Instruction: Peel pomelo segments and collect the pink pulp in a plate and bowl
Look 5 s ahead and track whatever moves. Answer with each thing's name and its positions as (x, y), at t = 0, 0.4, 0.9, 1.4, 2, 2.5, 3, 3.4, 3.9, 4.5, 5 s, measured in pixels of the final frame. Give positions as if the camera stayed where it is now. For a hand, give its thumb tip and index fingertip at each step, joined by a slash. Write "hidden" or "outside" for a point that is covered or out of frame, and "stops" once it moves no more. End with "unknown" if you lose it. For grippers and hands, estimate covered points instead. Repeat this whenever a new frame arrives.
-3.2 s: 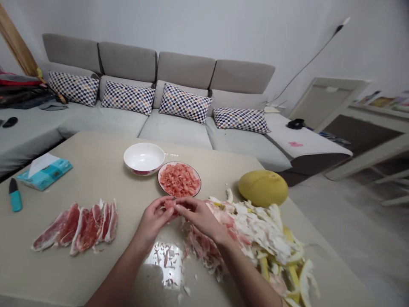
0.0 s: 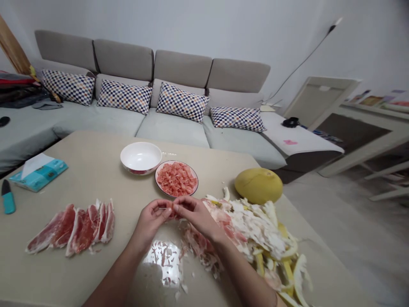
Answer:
small chunk of pink pomelo pulp: (171, 207) (173, 208) (175, 209) (176, 209) (177, 211) (177, 213) (175, 212) (170, 205) (165, 202) (167, 204) (168, 206)
left hand: (173, 208)/(172, 205) (173, 208)/(172, 205) (174, 210)/(174, 206) (176, 212)/(174, 207) (178, 214)/(175, 209) (178, 214)/(177, 211) (176, 213)/(176, 210) (170, 206)/(171, 203) (165, 202)/(165, 199) (167, 204)/(167, 201) (170, 207)/(170, 205)
right hand: (174, 206)/(173, 206) (176, 208)/(174, 207) (176, 215)/(175, 207) (175, 215)/(176, 212) (182, 220)/(179, 215) (181, 221)/(181, 216) (179, 214)/(180, 214) (181, 208)/(181, 207) (186, 170)/(182, 168) (168, 217)/(170, 200) (174, 213)/(172, 209)

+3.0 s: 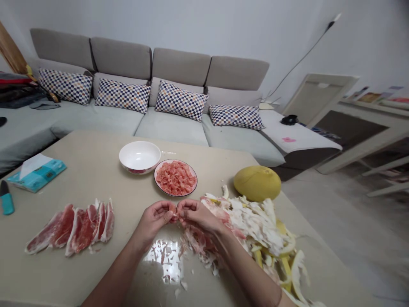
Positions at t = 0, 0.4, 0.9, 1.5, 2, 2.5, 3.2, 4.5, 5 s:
small chunk of pink pomelo pulp: (174, 211) (169, 204) (164, 201) (166, 203) (167, 205) (168, 205) (169, 206) (169, 214) (166, 210)
left hand: (175, 212)/(175, 209) (169, 205)/(170, 202) (164, 201)/(164, 197) (166, 202)/(166, 200) (169, 206)/(169, 203) (168, 204)/(169, 201) (168, 204)/(170, 202) (169, 208)/(173, 209) (167, 205)/(169, 205)
right hand: (178, 213)/(180, 212) (180, 206)/(181, 206) (185, 169)/(181, 167) (167, 216)/(169, 199) (173, 212)/(171, 208) (169, 215)/(169, 205) (173, 208)/(172, 206) (173, 213)/(172, 212) (182, 196)/(180, 196)

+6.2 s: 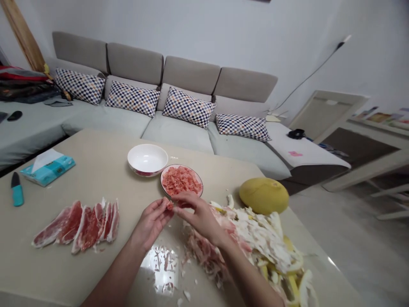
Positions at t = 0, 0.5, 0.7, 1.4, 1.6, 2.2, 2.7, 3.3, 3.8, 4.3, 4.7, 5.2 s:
small chunk of pink pomelo pulp: (169, 206) (172, 208) (175, 210) (169, 205) (168, 204) (172, 206) (178, 207) (179, 213) (178, 213) (179, 213) (175, 213) (166, 208)
left hand: (167, 202)/(168, 201) (172, 206)/(172, 205) (174, 207)/(175, 207) (167, 204)/(169, 202) (166, 204)/(168, 201) (172, 206)/(172, 201) (176, 208)/(176, 206) (180, 213)/(178, 212) (179, 213)/(179, 213) (177, 211)/(179, 212) (174, 208)/(176, 208) (165, 206)/(167, 201)
right hand: (175, 207)/(171, 198) (174, 212)/(173, 209) (175, 214)/(176, 213) (188, 179)/(185, 178) (190, 173)/(186, 172) (179, 209)/(175, 205) (179, 210)/(179, 207) (179, 215)/(178, 214) (179, 213)/(176, 213) (183, 211)/(180, 212) (186, 210)/(180, 210) (187, 209)/(183, 213)

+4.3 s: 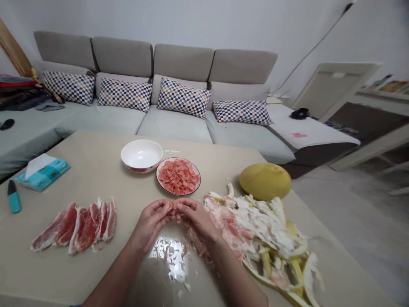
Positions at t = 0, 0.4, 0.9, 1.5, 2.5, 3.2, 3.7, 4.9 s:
small chunk of pink pomelo pulp: (173, 207) (167, 207) (158, 203) (172, 209) (172, 207) hidden hidden hidden
left hand: (170, 205)/(172, 206) (166, 203)/(168, 203) (157, 201)/(159, 196) (171, 206)/(170, 208) (173, 206)/(172, 206) (180, 162)/(182, 159) (170, 177)/(174, 177) (170, 211)/(167, 206)
right hand: (176, 205)/(173, 206) (179, 203)/(173, 204) (179, 203)/(177, 206) (173, 206)/(170, 213) (176, 202)/(167, 203) (192, 162)/(186, 160) (186, 191)/(184, 184) (177, 216)/(171, 210)

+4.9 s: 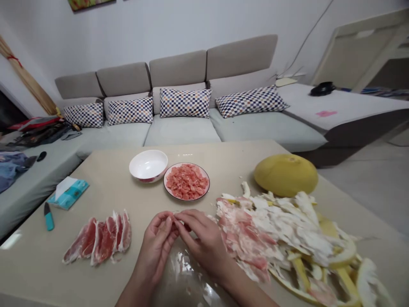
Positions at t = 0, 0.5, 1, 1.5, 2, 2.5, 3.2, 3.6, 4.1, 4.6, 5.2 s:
left hand: (172, 219)/(171, 214) (176, 225)/(171, 217) (176, 224)/(175, 220) (173, 223)/(173, 220) (172, 223)/(170, 217) (176, 229)/(179, 224) (169, 221)/(171, 219) (173, 225)/(169, 222) (161, 218)/(165, 213) (154, 212)/(167, 209) (160, 186)/(164, 181)
right hand: (180, 223)/(172, 218) (180, 224)/(173, 223) (181, 225)/(177, 228) (180, 224)/(177, 229) (179, 223)/(175, 223) (183, 226)/(178, 228) (175, 222)/(174, 227) (178, 227)/(174, 230) (189, 213)/(183, 214) (199, 218)/(194, 216) (208, 210)/(198, 198)

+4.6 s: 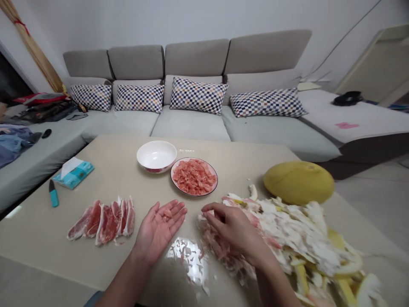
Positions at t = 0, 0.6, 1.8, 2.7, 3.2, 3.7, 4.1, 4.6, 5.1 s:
long pink pomelo segment: (123, 218) (123, 218) (123, 218) (123, 218) (123, 218) (123, 218) (121, 218) (192, 220) (180, 222)
left hand: (163, 203)/(176, 201) (169, 177)/(174, 173) (200, 157)/(200, 153) (179, 176)/(185, 172) (123, 217)/(125, 212) (127, 233)/(128, 218) (127, 229)/(127, 227) (179, 212)/(177, 205) (180, 222)/(169, 204)
right hand: (209, 214)/(202, 211) (219, 207)/(210, 194) (219, 209)/(208, 207) (217, 209)/(207, 207) (216, 213)/(210, 221) (209, 214)/(205, 223) (206, 216)/(200, 224) (196, 217)/(193, 215) (198, 217)/(193, 213)

